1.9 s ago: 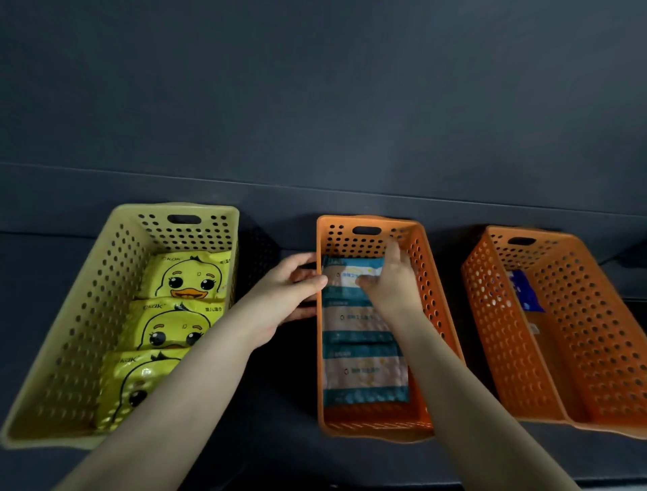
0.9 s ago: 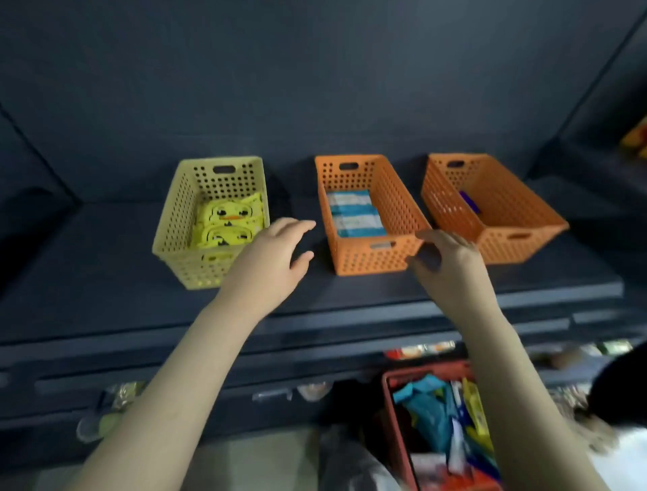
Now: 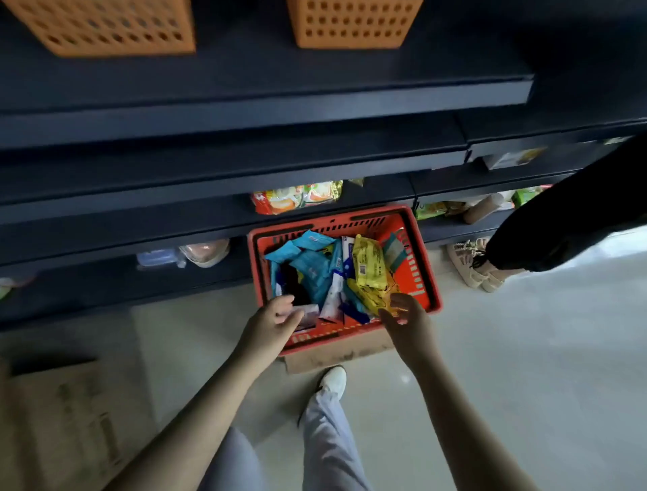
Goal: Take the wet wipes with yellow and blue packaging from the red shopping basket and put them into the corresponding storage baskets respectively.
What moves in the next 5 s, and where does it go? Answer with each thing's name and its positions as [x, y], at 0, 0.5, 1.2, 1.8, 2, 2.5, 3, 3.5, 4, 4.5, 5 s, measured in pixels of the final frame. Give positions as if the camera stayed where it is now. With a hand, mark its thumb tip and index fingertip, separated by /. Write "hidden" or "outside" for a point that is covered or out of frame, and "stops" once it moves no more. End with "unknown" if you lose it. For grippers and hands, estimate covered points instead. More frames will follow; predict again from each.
yellow duck wet wipe pack: [369, 262] [367, 261] [370, 281] [483, 218] [509, 124] [22, 7] outside outside outside outside outside
blue wet wipe pack: [311, 269] [312, 270] [306, 271] [354, 227] [261, 160] outside outside outside outside outside outside
left hand: [300, 313]/[295, 299] [311, 259]/[295, 268] [306, 264]/[297, 260] [343, 207]/[328, 181] [237, 129]/[221, 85] outside unknown
right hand: [378, 314]/[389, 299] [369, 258]/[381, 258] [370, 286]/[374, 272] [512, 194]/[471, 173] [583, 23]/[431, 110] outside unknown

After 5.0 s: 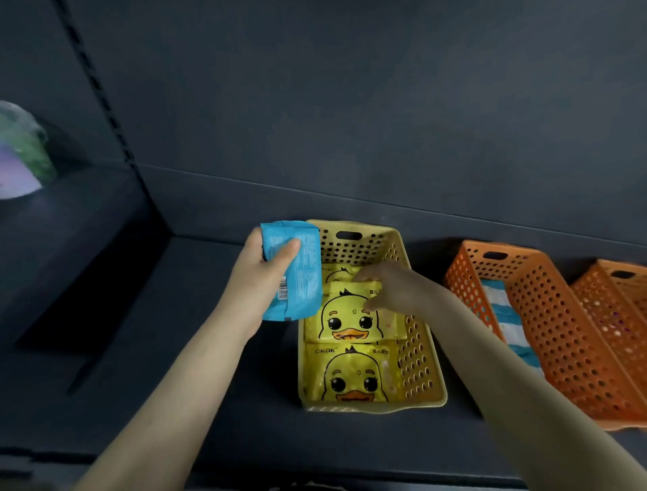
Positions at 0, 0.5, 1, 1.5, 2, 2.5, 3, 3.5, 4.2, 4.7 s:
yellow duck wet wipe pack: [354, 314] [351, 326] [353, 325] [369, 325] stops
blue wet wipe pack: [292, 270] [302, 274] [301, 275] [454, 280] [549, 315] [534, 294] [492, 289] [489, 329] [487, 330] [510, 334]
left hand: [295, 236]/[288, 231] [307, 241]/[299, 235] [291, 229]/[293, 232] [435, 236]/[431, 243] [506, 285]/[509, 284] [478, 273]/[461, 252] [481, 283]/[470, 258] [480, 283]/[469, 258] [478, 288]/[468, 263] [486, 283]/[460, 264]
right hand: [362, 307]/[350, 275] [356, 326]/[338, 290] [356, 323]/[350, 263] [490, 275]/[475, 292] [567, 306]/[544, 296] [542, 283]/[539, 274] [493, 288]/[501, 259] [498, 327]/[493, 303] [498, 329]/[500, 308] [520, 332]/[517, 292]

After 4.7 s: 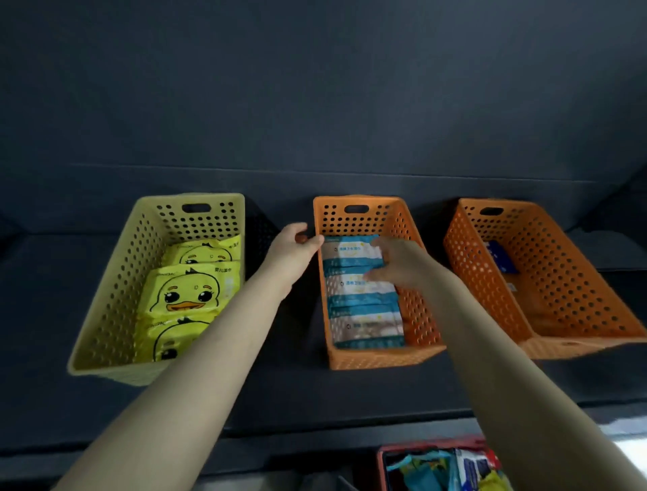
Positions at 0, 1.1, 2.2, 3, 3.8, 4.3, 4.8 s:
yellow duck wet wipe pack: hidden outside outside outside outside [175, 313] [189, 231]
blue wet wipe pack: hidden outside outside outside outside [6, 359] [42, 237]
left hand: [322, 233]/[307, 219] outside outside outside outside [68, 301]/[51, 294] [68, 221]/[60, 219]
right hand: [363, 277]/[370, 241] outside outside outside outside/[314, 471] [203, 305]/[202, 287] [189, 217]/[212, 211]

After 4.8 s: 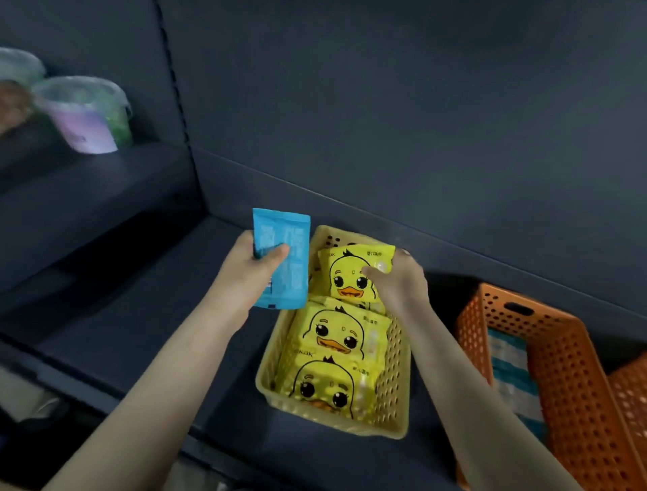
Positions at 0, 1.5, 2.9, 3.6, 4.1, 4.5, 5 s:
yellow duck wet wipe pack: [356, 274] hidden [347, 286] stops
blue wet wipe pack: [281, 258] [361, 266] [545, 434] [512, 452] [517, 457] [545, 466] [545, 466]
left hand: [284, 240]/[278, 236] [356, 220]/[368, 238] [493, 343]/[488, 316] [494, 342]/[488, 312] [504, 345]/[491, 325] outside outside
right hand: [364, 263]/[381, 262] [389, 289]/[378, 292] [543, 436]/[549, 398] [509, 450]/[509, 409] [522, 452]/[508, 400] outside outside

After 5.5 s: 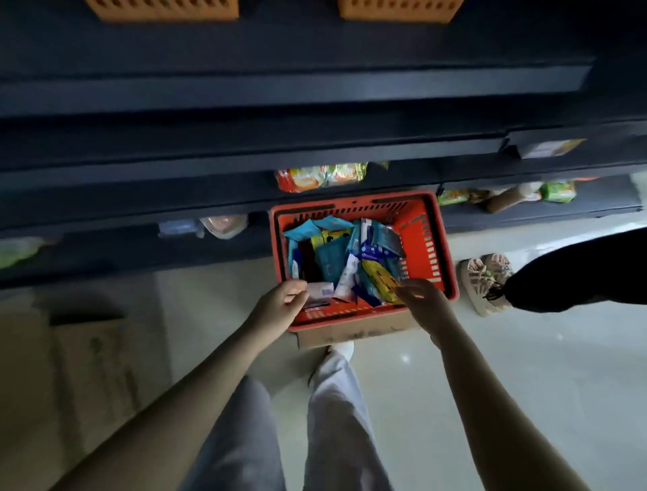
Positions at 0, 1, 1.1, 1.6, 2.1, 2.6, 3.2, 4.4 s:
yellow duck wet wipe pack: [382, 280] [385, 281] [387, 278] [423, 225] outside outside outside outside
blue wet wipe pack: [332, 257] [335, 257] [336, 254] [341, 226] outside outside outside outside
left hand: [307, 294]/[309, 289] [332, 255]/[325, 259] [333, 252]/[326, 255] [320, 185]/[329, 193] outside unknown
right hand: [394, 292]/[400, 287] [382, 280]/[391, 267] [388, 278]/[394, 262] [435, 222]/[435, 192] outside outside outside outside

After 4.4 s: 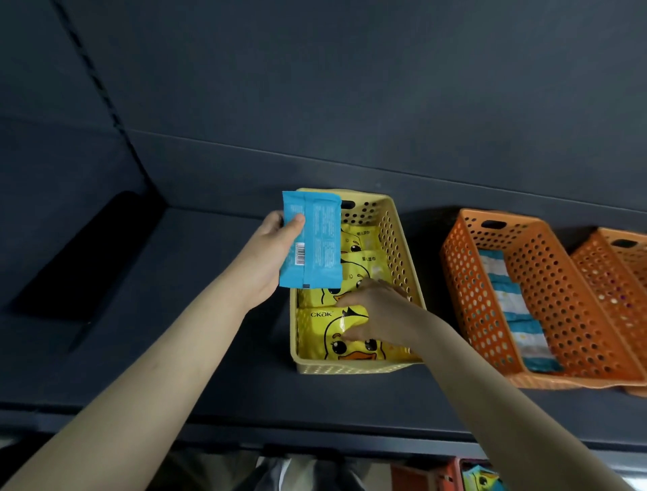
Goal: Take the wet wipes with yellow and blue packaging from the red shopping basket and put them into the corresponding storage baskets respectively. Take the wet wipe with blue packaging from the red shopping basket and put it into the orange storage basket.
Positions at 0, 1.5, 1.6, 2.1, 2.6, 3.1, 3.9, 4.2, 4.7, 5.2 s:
blue wet wipe pack: [311, 240] [559, 262] [564, 262] [535, 299] [524, 344] [516, 345] [528, 327] [528, 327] [528, 327] hidden
left hand: [301, 214]/[307, 219] [495, 228]/[501, 217] [484, 231]/[474, 210] [475, 247]/[476, 226] [477, 245]/[467, 223] [476, 247]/[467, 226] [539, 480]/[545, 438] outside outside outside
right hand: [340, 336]/[332, 298] [575, 251]/[566, 249] [577, 251]/[571, 246] [543, 287]/[539, 266] [527, 324]/[530, 316] [515, 339]/[507, 315] outside outside outside outside

